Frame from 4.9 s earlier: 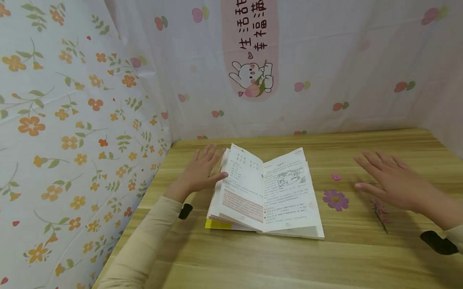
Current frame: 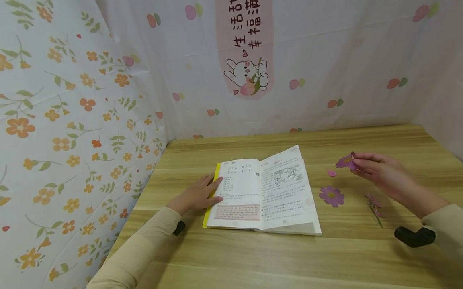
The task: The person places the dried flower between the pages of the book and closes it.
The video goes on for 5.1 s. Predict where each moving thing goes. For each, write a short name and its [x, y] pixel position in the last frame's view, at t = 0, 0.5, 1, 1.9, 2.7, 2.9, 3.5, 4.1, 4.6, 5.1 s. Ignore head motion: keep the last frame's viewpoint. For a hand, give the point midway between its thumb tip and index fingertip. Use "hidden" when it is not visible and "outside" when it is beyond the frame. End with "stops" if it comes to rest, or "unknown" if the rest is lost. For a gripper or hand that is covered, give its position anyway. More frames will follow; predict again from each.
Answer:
purple pressed cosmos flower: [347, 161] [309, 159] [281, 168] [271, 191] [269, 194] stops
right hand: [359, 161] [319, 158] [290, 166] [275, 189] [275, 192] [276, 191] [289, 181] [298, 166] stops

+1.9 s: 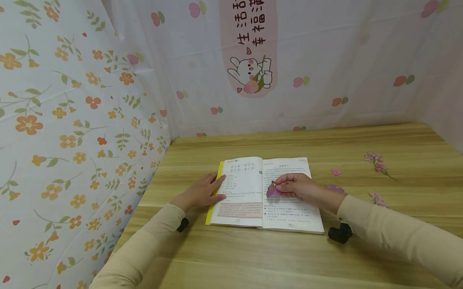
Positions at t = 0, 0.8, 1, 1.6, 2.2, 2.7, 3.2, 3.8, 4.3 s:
right hand: [278, 188] [278, 190] [279, 190] [292, 179] [302, 164] [302, 166] [302, 164] [306, 149] [299, 147]

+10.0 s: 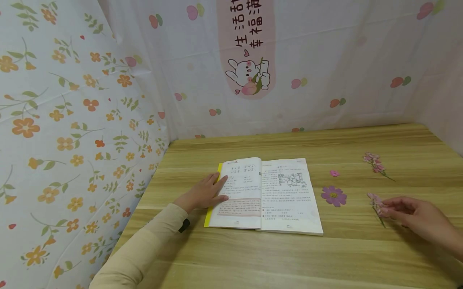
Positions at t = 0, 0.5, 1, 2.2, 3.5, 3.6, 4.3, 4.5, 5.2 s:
pink dried flower sprig: [377, 208] [377, 207] [377, 208] [371, 204] [313, 180] [308, 179] [279, 182] [273, 184] [268, 187]
right hand: [387, 207] [384, 212] [380, 213] [382, 206] [319, 185] [313, 184] [283, 183] [277, 186] [270, 189]

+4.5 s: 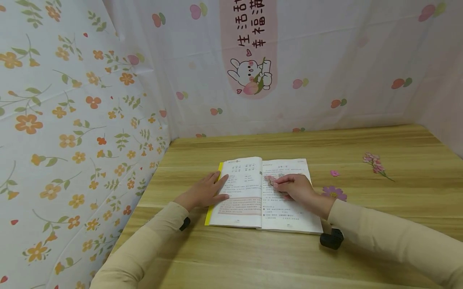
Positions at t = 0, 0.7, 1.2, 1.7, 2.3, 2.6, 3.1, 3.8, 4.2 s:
right hand: [277, 185] [271, 188] [272, 189] [284, 181] [296, 167] [297, 167] [299, 167] [297, 164] [300, 150]

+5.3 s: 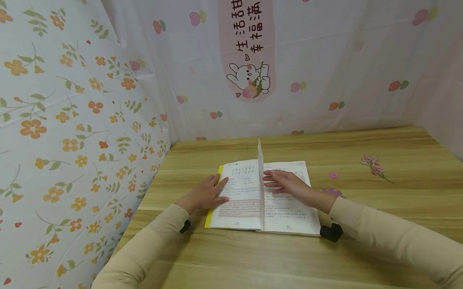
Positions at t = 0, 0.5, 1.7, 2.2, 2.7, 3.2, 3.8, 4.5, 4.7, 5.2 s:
right hand: [269, 173] [254, 201] [250, 209] [249, 209] [249, 210] [250, 206] [283, 187] [332, 178] [338, 183] [337, 190]

